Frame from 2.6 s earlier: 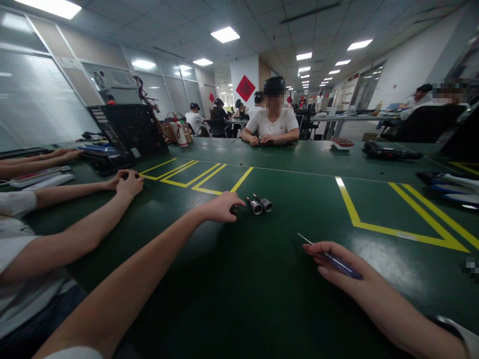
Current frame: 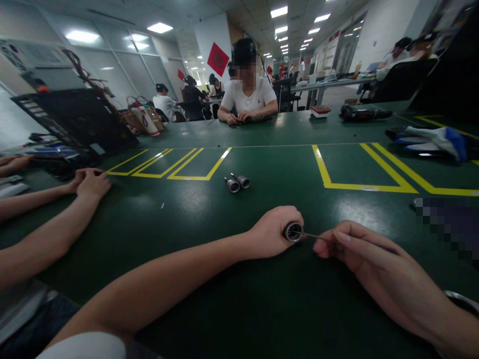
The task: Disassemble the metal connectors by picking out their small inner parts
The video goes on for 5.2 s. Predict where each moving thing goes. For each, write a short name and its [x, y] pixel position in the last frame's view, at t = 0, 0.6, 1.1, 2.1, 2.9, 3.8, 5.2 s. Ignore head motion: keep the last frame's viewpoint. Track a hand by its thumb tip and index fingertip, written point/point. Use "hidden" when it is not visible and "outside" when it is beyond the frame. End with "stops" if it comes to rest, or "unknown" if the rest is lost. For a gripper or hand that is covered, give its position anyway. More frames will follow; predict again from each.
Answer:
purple-handled screwdriver: [333, 240] [333, 240] [334, 238] [347, 263] [344, 238] [349, 252] [355, 231]
cylindrical metal connector: [293, 231] [287, 225] [275, 213] [289, 230] [291, 231] [288, 225] [289, 225]
left hand: [305, 238]/[297, 236] [299, 232]/[292, 228] [284, 224]/[284, 218] [291, 237]/[295, 230] [286, 231]/[294, 230] [288, 231]/[292, 222] [291, 237]/[298, 227]
right hand: [337, 232]/[328, 244] [335, 231]/[329, 245] [333, 233]/[327, 245] [321, 254]/[314, 260] [329, 231]/[322, 244] [324, 247]/[313, 249] [351, 224]/[342, 232]

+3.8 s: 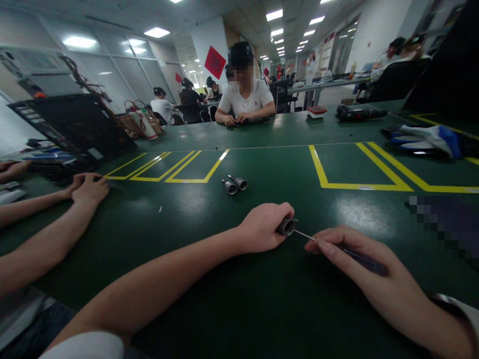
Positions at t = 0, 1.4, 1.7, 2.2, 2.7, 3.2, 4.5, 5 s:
purple-handled screwdriver: [344, 252] [351, 231] [348, 241] [337, 241] [320, 236] [323, 217] [324, 213] [316, 208]
cylindrical metal connector: [286, 226] [285, 226] [281, 234] [275, 221] [273, 221] [275, 222] [271, 217] [264, 216]
left hand: [286, 232]/[290, 224] [289, 238]/[295, 228] [288, 250]/[297, 236] [283, 233]/[288, 225] [282, 228]/[282, 225] [285, 228]/[284, 226] [280, 230]/[282, 223] [284, 243]/[285, 234]
right hand: [320, 247]/[309, 250] [346, 224]/[338, 233] [346, 227]/[348, 247] [316, 236]/[316, 250] [296, 230]/[299, 243] [303, 211]/[306, 228] [317, 198]/[321, 215] [301, 205]/[299, 204]

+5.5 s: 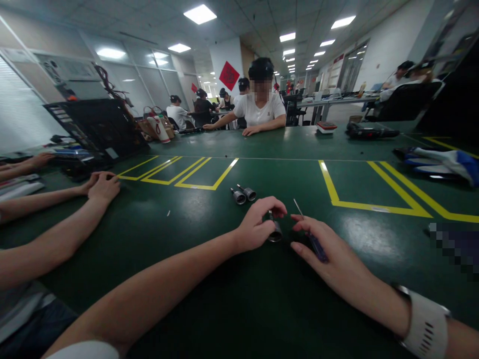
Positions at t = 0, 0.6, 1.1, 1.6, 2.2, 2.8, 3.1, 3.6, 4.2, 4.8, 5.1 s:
purple-handled screwdriver: [311, 236] [270, 212] [297, 198] hidden hidden [326, 226] [343, 244] [349, 249] [355, 277] [343, 256] [351, 268]
cylindrical metal connector: [274, 230] [267, 234] [293, 217] [350, 184] [369, 184] [339, 157] stops
cylindrical metal connector: [239, 196] [239, 196] [239, 196] [239, 196] [238, 198] [244, 212] [280, 236] [293, 247] [293, 252] [291, 247] [292, 245]
left hand: [275, 225]/[286, 217] [269, 211]/[272, 194] [277, 218]/[281, 202] [286, 220]/[289, 210] [244, 189]/[241, 190] [243, 225]/[246, 211] [284, 255]/[285, 238] [305, 260]/[302, 244] [295, 255]/[297, 251] [297, 251]/[296, 248] [295, 251]/[296, 245]
right hand: [294, 245]/[291, 234] [266, 245]/[261, 226] [291, 223]/[288, 213] [345, 183]/[352, 180] [366, 179]/[375, 183] [317, 214]/[305, 224] [345, 218]/[340, 244] [348, 223]/[349, 250] [325, 262]/[323, 274] [338, 248]/[330, 257] [332, 258]/[324, 267]

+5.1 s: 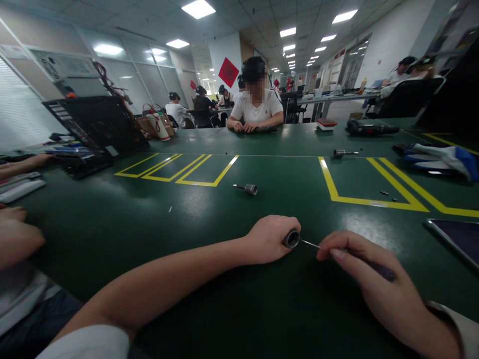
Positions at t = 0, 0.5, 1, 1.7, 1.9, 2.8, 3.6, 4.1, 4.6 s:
purple-handled screwdriver: [348, 259] [347, 272] [334, 243] [344, 266] [348, 263] [329, 241] [338, 242] [340, 230] [343, 231]
cylindrical metal connector: [292, 238] [291, 239] [293, 241] [291, 237] [292, 240] [287, 229] [287, 229] [272, 215] [275, 215]
left hand: [294, 245]/[295, 238] [293, 245]/[296, 238] [292, 246]/[298, 244] [291, 243]/[297, 239] [293, 244]/[299, 241] [290, 234]/[292, 231] [292, 238]/[293, 232] [305, 250]/[295, 248] [313, 259]/[299, 247]
right hand: [330, 249]/[322, 258] [327, 265]/[318, 265] [330, 235]/[324, 245] [325, 265]/[314, 260] [324, 255]/[317, 263] [332, 235]/[323, 239] [332, 233]/[324, 241] [346, 222]/[341, 228] [342, 223]/[338, 229]

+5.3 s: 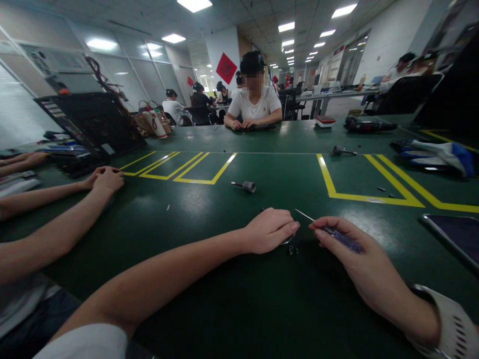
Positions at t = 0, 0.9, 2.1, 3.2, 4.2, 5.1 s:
purple-handled screwdriver: [332, 231] [251, 199] [252, 207] [254, 207] [261, 212] [261, 214]
cylindrical metal connector: [284, 238] [270, 230] [331, 181] [342, 181] stops
small metal inner parts: [293, 250] hidden hidden hidden hidden [345, 188]
left hand: [299, 225]/[293, 238] [239, 171]/[244, 182] [250, 183]/[254, 194] [253, 184]/[257, 195] [256, 185]/[263, 197] [258, 186]/[265, 199]
right hand: [316, 232]/[312, 227] [277, 241]/[273, 216] [327, 180]/[323, 183] [344, 166]/[343, 161] [308, 176]/[309, 172] [346, 185]/[336, 181]

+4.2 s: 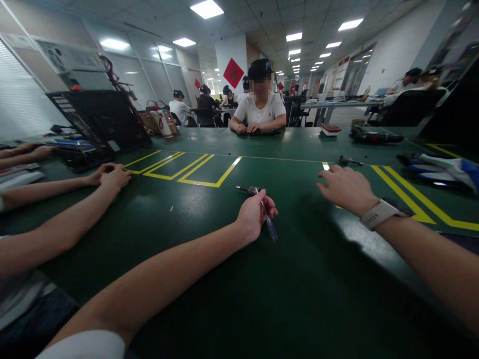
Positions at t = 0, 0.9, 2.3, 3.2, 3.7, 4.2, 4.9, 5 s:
purple-handled screwdriver: [268, 219] [267, 221] [308, 217] [347, 251] [330, 241] [324, 225] [321, 218] [316, 215]
cylindrical metal connector: [252, 190] [252, 190] [253, 193] [285, 229] [285, 219] [290, 215] [285, 211] [285, 210]
left hand: [263, 191]/[271, 204] [265, 192]/[273, 206] [253, 202]/[258, 186] [301, 240]/[291, 234] [294, 225]/[287, 223] [289, 218]/[294, 219] [288, 213]/[289, 214] [290, 212]/[290, 214]
right hand: [316, 184]/[317, 180] [354, 196]/[343, 190] [308, 224]/[314, 226] [332, 248]/[355, 258] [320, 241]/[315, 247] [319, 227]/[311, 228] [318, 215]/[312, 217] [322, 212]/[315, 213]

